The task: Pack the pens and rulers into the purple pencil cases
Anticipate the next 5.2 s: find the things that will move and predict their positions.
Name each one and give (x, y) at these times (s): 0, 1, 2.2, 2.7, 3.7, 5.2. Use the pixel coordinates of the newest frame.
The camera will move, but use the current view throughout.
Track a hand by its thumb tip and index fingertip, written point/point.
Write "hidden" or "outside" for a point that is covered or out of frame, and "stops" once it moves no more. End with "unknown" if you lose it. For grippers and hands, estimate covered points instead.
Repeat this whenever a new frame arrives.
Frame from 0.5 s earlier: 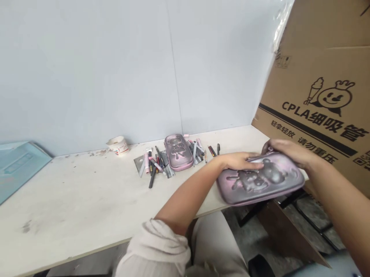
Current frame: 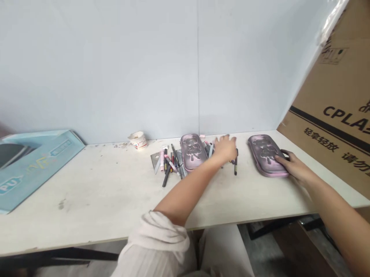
purple pencil case: (268, 155) (242, 139) stops
slim pink pen: hidden (219, 137) (215, 147) (230, 145) (234, 142) (241, 139)
bunch of assorted pens: (223, 158) (223, 158) (215, 151) (229, 157) stops
left hand: (237, 150)/(238, 142) (215, 141)/(214, 144) (211, 141)/(209, 142) (221, 140)/(223, 141) (221, 141)/(222, 145) (220, 140)/(221, 143)
right hand: (273, 155)/(278, 149) (220, 144)/(223, 143) (214, 161)/(218, 156) (230, 144)/(232, 145) (239, 141)/(236, 137) (245, 140)/(244, 139)

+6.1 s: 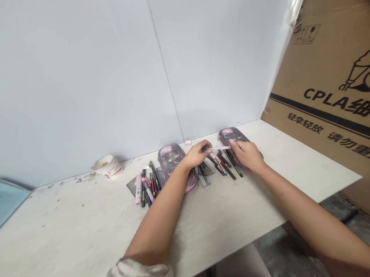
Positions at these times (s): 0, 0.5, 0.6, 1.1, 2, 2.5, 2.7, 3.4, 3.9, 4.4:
purple pencil case: (237, 142) (237, 142) (237, 142) (245, 149) (243, 150) (241, 154) stops
purple pencil case: (175, 164) (175, 164) (175, 164) (175, 164) (200, 162) (188, 168) (168, 159) (145, 173) (152, 176) (155, 178)
slim pink pen: (220, 148) (223, 147) (221, 149) (211, 152) hidden hidden hidden hidden hidden hidden
gray ruler set: (205, 174) (205, 174) (205, 174) (206, 179) (233, 176) (222, 180) (218, 181) stops
left hand: (211, 151)/(211, 151) (211, 150)/(211, 149) (212, 150)/(211, 149) (206, 153)/(202, 148) (220, 166)/(214, 155) (185, 171)/(175, 159) (161, 167)/(157, 158) (144, 188)/(143, 170) (153, 187)/(158, 171) (154, 189)/(158, 172)
right hand: (231, 143)/(232, 150) (229, 147)/(229, 146) (227, 151)/(228, 150) (233, 156)/(235, 154) (237, 161)/(234, 153) (193, 174)/(197, 158) (177, 180)/(175, 160) (179, 183)/(184, 174) (181, 185)/(183, 181) (188, 182)/(186, 183)

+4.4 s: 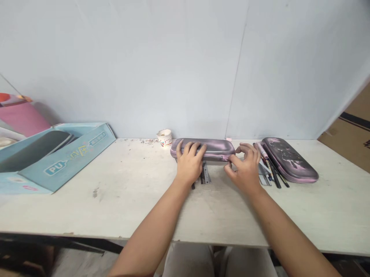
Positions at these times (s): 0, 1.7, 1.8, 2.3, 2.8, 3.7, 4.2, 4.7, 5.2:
purple pencil case: (203, 150) (204, 140) (203, 139) (210, 147) (215, 152) (218, 151) (237, 156) (242, 158) (242, 160)
left hand: (200, 158)/(207, 146) (202, 147)/(199, 146) (200, 145)/(199, 147) (204, 147)/(204, 149) (217, 160)/(207, 148) (207, 153)/(195, 142) (224, 176)/(218, 158) (202, 158)/(200, 151) (183, 160)/(183, 164)

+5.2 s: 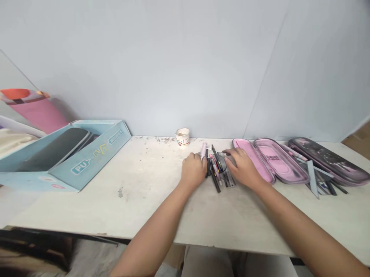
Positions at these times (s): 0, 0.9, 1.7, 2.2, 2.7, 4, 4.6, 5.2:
thick pink highlighter: (203, 152) (218, 164) (192, 162) (197, 167) (211, 162) (199, 158) (222, 164) (220, 163)
thick black marker: (215, 179) (215, 179) (215, 179) (214, 175) (235, 150) hidden hidden hidden
left hand: (206, 160)/(205, 163) (223, 161)/(225, 171) (188, 148)/(190, 150) (196, 149)/(198, 152) (218, 161)/(219, 160) (205, 153)/(204, 153) (225, 164)/(225, 165) (224, 166)/(225, 160)
right hand: (227, 158)/(224, 152) (222, 162)/(216, 157) (234, 167)/(231, 167) (211, 182)/(215, 175) (237, 152)/(243, 143) (233, 167)/(233, 165) (229, 157)/(229, 152) (225, 161)/(224, 159)

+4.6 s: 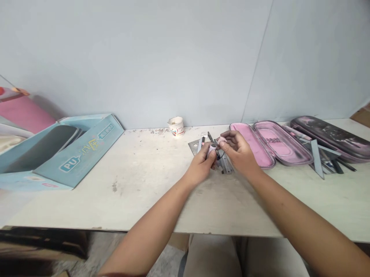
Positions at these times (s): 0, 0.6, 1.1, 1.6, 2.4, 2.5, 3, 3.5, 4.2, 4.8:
thick pink highlighter: (213, 149) (212, 149) (199, 148) (185, 152) (186, 153) (187, 153) (186, 153) (187, 154) (188, 156) (256, 135)
left hand: (218, 150)/(219, 151) (217, 153)/(219, 146) (196, 137)/(204, 150) (176, 137)/(187, 140) (178, 138)/(185, 142) (177, 139)/(185, 143) (177, 138)/(186, 141) (178, 138)/(187, 142) (178, 138)/(187, 141) (246, 117)/(257, 125)
right hand: (222, 142)/(222, 136) (217, 146)/(217, 144) (215, 151)/(204, 142) (211, 149)/(198, 163) (207, 150)/(198, 164) (207, 150)/(198, 164) (207, 150)/(199, 163) (208, 151)/(199, 164) (207, 151)/(200, 165) (259, 150)/(259, 151)

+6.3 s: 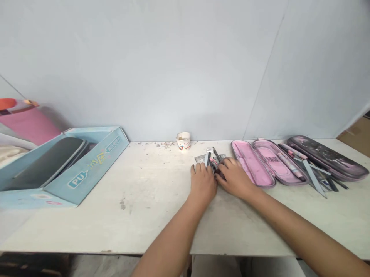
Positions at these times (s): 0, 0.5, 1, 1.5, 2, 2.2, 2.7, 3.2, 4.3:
thick black marker: hidden (220, 157) (288, 147) (294, 161) (293, 164) stops
gray pen with pink cap: hidden hidden (219, 172) (219, 172) (225, 171) (228, 170) (235, 169) (238, 169) (230, 161)
left hand: (214, 177)/(210, 173) (215, 165)/(218, 169) (283, 170)/(279, 164) (277, 164)/(272, 159) (222, 174)/(213, 172) (218, 176)/(212, 175) (239, 172)/(239, 182) (238, 164)/(239, 174) (228, 163)/(225, 161)
right hand: (217, 174)/(217, 170) (223, 165)/(221, 167) (284, 156)/(284, 155) (288, 164)/(291, 163) (270, 168)/(269, 165) (252, 165)/(250, 164) (246, 151)/(240, 145) (256, 154)/(255, 152) (247, 161)/(242, 159)

